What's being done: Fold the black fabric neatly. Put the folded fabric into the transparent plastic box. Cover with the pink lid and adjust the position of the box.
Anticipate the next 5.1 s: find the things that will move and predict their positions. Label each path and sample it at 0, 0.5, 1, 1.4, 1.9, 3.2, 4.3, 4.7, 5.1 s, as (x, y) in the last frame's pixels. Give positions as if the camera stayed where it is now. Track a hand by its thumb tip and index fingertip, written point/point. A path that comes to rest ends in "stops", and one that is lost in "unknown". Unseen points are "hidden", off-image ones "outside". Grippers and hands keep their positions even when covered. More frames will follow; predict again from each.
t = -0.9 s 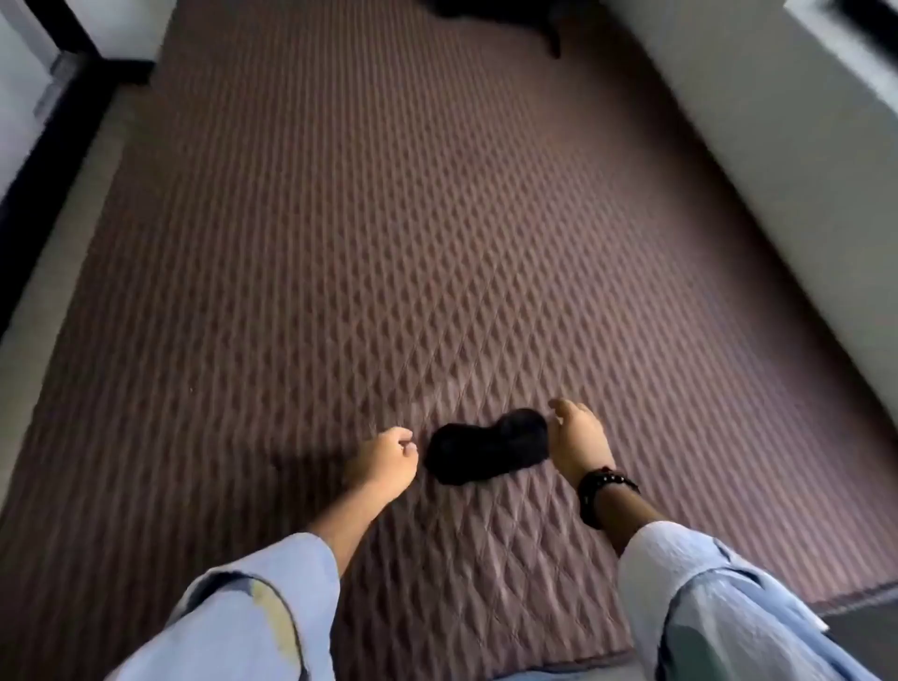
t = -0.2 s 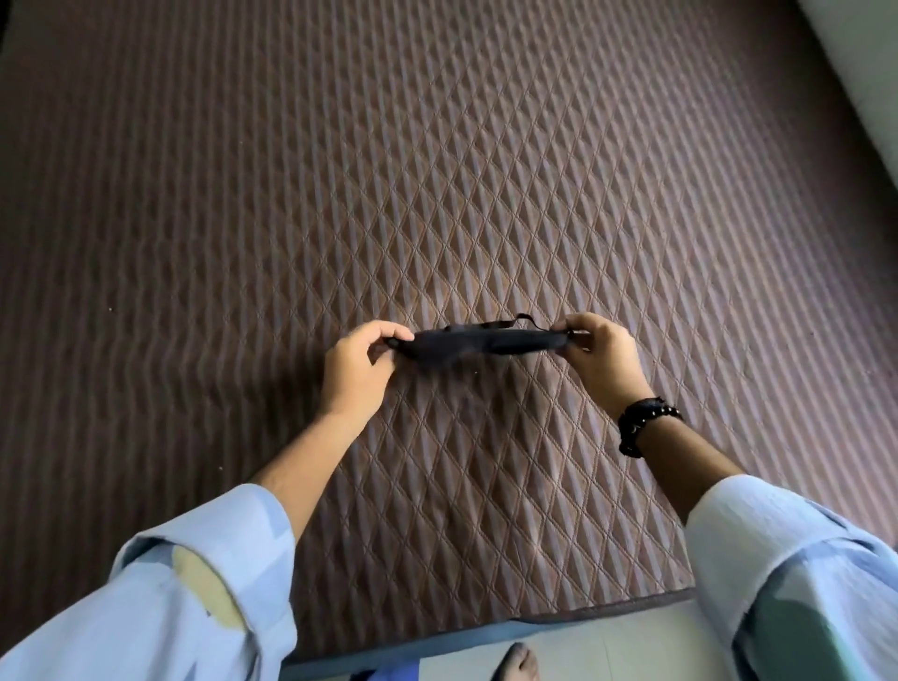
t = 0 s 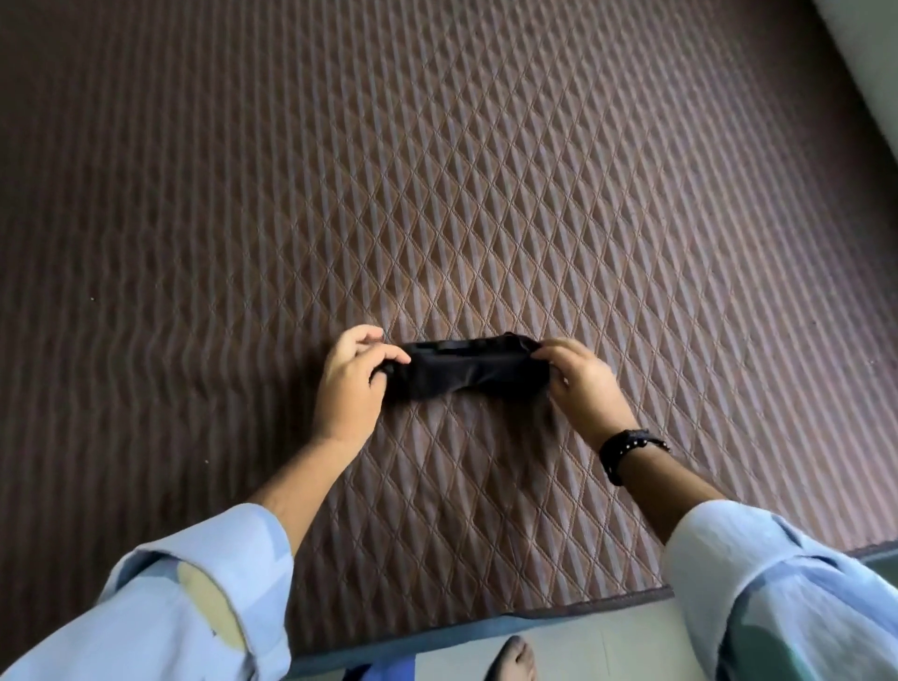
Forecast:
black fabric eye mask: (467, 368) (463, 375) (524, 375) (523, 382) (521, 398) hidden hidden hidden hidden
left hand: (367, 383)/(397, 362) (405, 362)/(393, 365) (528, 355)/(512, 337) (510, 371)/(516, 349) (499, 387)/(491, 374) unknown
right hand: (557, 374)/(535, 359) (467, 398)/(474, 353) (471, 436)/(475, 407) (576, 401)/(577, 392) (546, 408)/(540, 413) unknown

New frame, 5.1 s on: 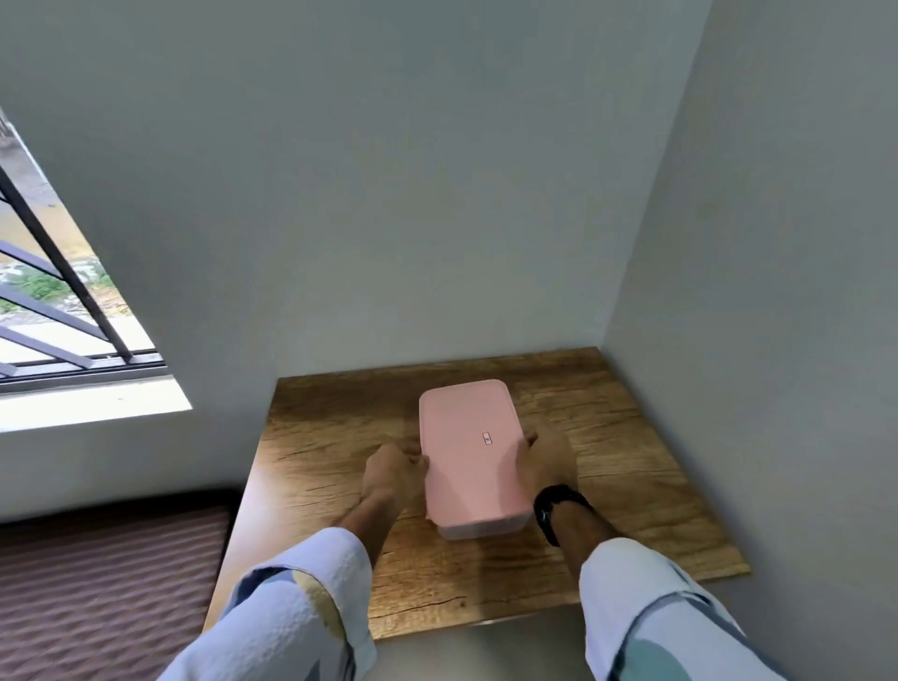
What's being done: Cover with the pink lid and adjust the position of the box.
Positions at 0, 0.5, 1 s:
left hand: (425, 456)/(425, 453) (435, 431)/(432, 417) (427, 411)/(424, 386)
right hand: (529, 439)/(522, 445) (520, 408)/(517, 415) (511, 403)/(506, 383)

